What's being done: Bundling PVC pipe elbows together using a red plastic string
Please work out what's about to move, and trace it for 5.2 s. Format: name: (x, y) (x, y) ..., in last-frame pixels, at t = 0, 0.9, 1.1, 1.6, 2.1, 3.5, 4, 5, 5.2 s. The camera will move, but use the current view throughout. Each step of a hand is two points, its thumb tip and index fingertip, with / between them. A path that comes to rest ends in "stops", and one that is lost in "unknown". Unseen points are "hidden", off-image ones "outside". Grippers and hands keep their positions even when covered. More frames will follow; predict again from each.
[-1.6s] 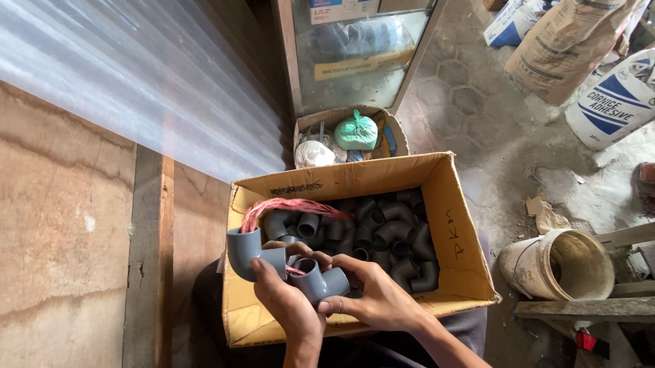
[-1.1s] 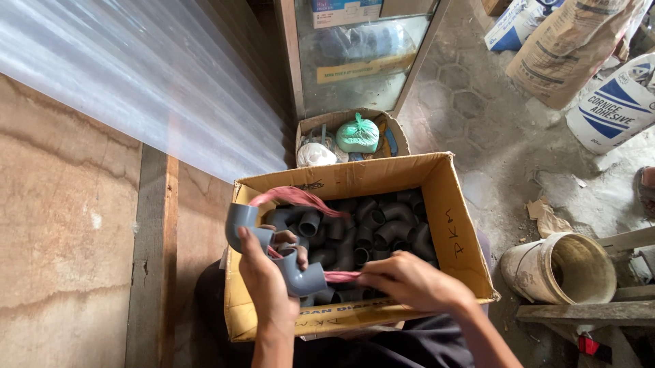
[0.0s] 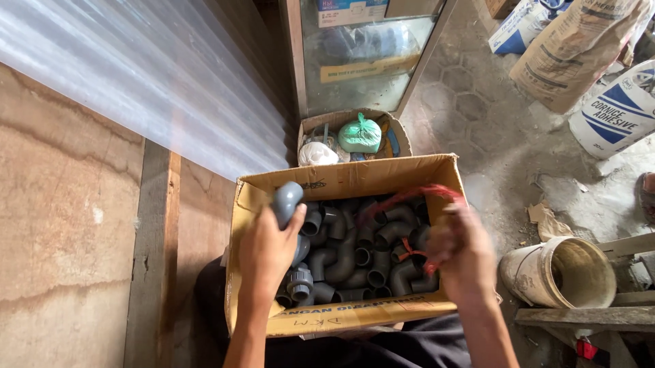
red plastic string: (430, 191) (333, 225) (278, 239) (274, 236) (325, 239) (351, 289) (304, 268) (291, 251) (288, 249)
gray PVC elbow: (287, 200) (288, 234) stops
gray PVC elbow: hidden hidden hidden (317, 211) (350, 249) (339, 239) (312, 296) hidden hidden
left hand: (302, 207)/(282, 216) (322, 236)/(337, 247) (255, 254)/(279, 259) (259, 256)/(278, 261) (311, 261)/(328, 269) (335, 239)/(332, 243) (365, 275)/(366, 266) (265, 282)/(290, 288) (269, 282)/(291, 288)
right hand: (454, 209)/(456, 222) (317, 315)/(321, 313) (332, 300)/(341, 283) (323, 227)/(313, 195) (354, 266)/(359, 239) (353, 267)/(364, 268) (349, 268)/(302, 273) (318, 243)/(338, 224) (341, 255)/(337, 227)

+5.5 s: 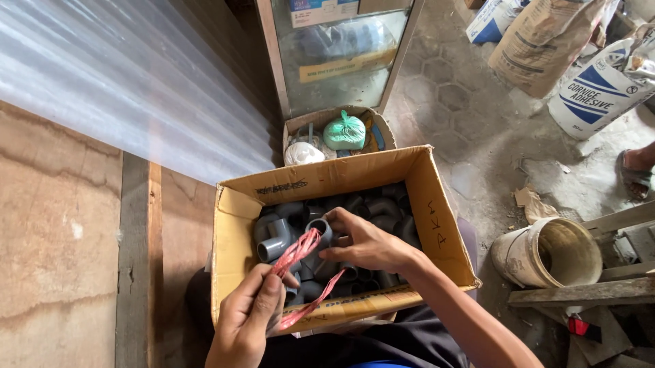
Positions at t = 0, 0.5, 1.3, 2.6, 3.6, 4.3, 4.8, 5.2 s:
red plastic string: (297, 252) (309, 242) (344, 252) (301, 235) (320, 236) (332, 264) (277, 260) (256, 261)
gray PVC elbow: (323, 234) (335, 217) (316, 279) (330, 285) (324, 276) hidden hidden hidden
gray PVC elbow: hidden hidden hidden (326, 233) (332, 218) (300, 278) (318, 290) (297, 292)
left hand: (275, 279)/(296, 290) (305, 250)/(295, 280) (335, 292)/(331, 263) (289, 271)/(310, 277) (310, 241)/(306, 279) (312, 299)/(301, 272) (296, 300)/(315, 312) (261, 294)/(289, 291)
right hand: (321, 255)/(320, 230) (343, 235)/(324, 209) (345, 266)/(355, 275) (314, 250)/(323, 230) (339, 234)/(327, 198) (336, 263)/(359, 272) (271, 194)/(273, 224) (281, 238)/(264, 233)

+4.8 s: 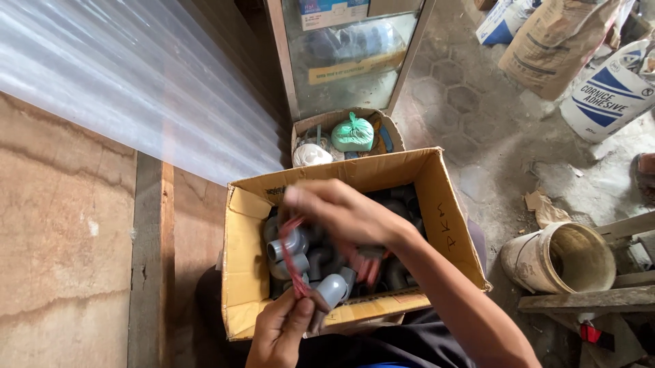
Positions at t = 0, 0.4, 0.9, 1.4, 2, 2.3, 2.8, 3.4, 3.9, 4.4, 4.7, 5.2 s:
red plastic string: (290, 261) (268, 261) (265, 240) (301, 230) (304, 223) (292, 220) (326, 240) (363, 265) (319, 274) (289, 245) (257, 240) (290, 238)
gray PVC elbow: (330, 291) (309, 293) (305, 293) (319, 290) (320, 284) (316, 282) (320, 283) hidden hidden hidden hidden hidden
gray PVC elbow: hidden hidden (298, 214) (332, 226) (351, 222) (351, 223) (348, 218) (322, 228) (296, 274) (304, 302) (296, 299) (303, 297)
left hand: (307, 301)/(326, 313) (273, 294)/(300, 292) (259, 283)/(285, 285) (296, 270)/(320, 277) (294, 261)/(318, 269) (277, 260)/(302, 268) (302, 266)/(312, 296) (326, 238)/(307, 232) (292, 293)/(303, 256) (280, 284)/(305, 286) (261, 273)/(289, 271) (283, 269)/(306, 286)
right hand: (285, 196)/(286, 225) (290, 239)/(274, 234) (303, 257)/(278, 226) (337, 226)/(322, 231) (362, 215)/(344, 222) (362, 218)/(340, 223) (362, 209)/(349, 215) (335, 220)/(324, 215) (322, 290)/(356, 292) (305, 204)/(316, 212) (326, 240)/(319, 206) (337, 254)/(324, 231)

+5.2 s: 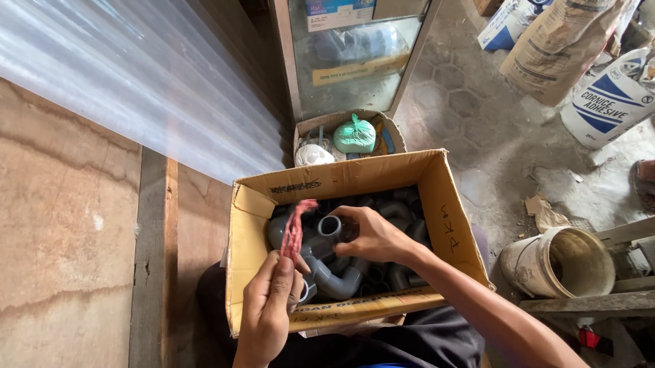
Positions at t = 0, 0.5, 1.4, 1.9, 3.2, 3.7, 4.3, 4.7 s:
red plastic string: (293, 231) (322, 242) (314, 247) (338, 242) (272, 229) (283, 227) (301, 235) hidden
gray PVC elbow: (333, 229) (356, 217) (339, 231) (301, 231) (293, 286) (294, 291) (304, 291) hidden
gray PVC elbow: hidden hidden hidden hidden hidden (324, 207) (326, 210) (303, 234)
left hand: (286, 261)/(308, 279) (307, 257)/(321, 278) (311, 242)/(320, 278) (293, 252)/(305, 248) (268, 267)/(290, 270) (268, 268)/(286, 288) (288, 257)/(300, 279) (293, 249)/(295, 250)
right hand: (338, 250)/(326, 227) (362, 238)/(340, 208) (354, 242)/(334, 218) (335, 256)/(363, 264) (283, 227)/(264, 228) (317, 225)/(325, 204) (334, 232)/(327, 195) (322, 250)/(294, 219)

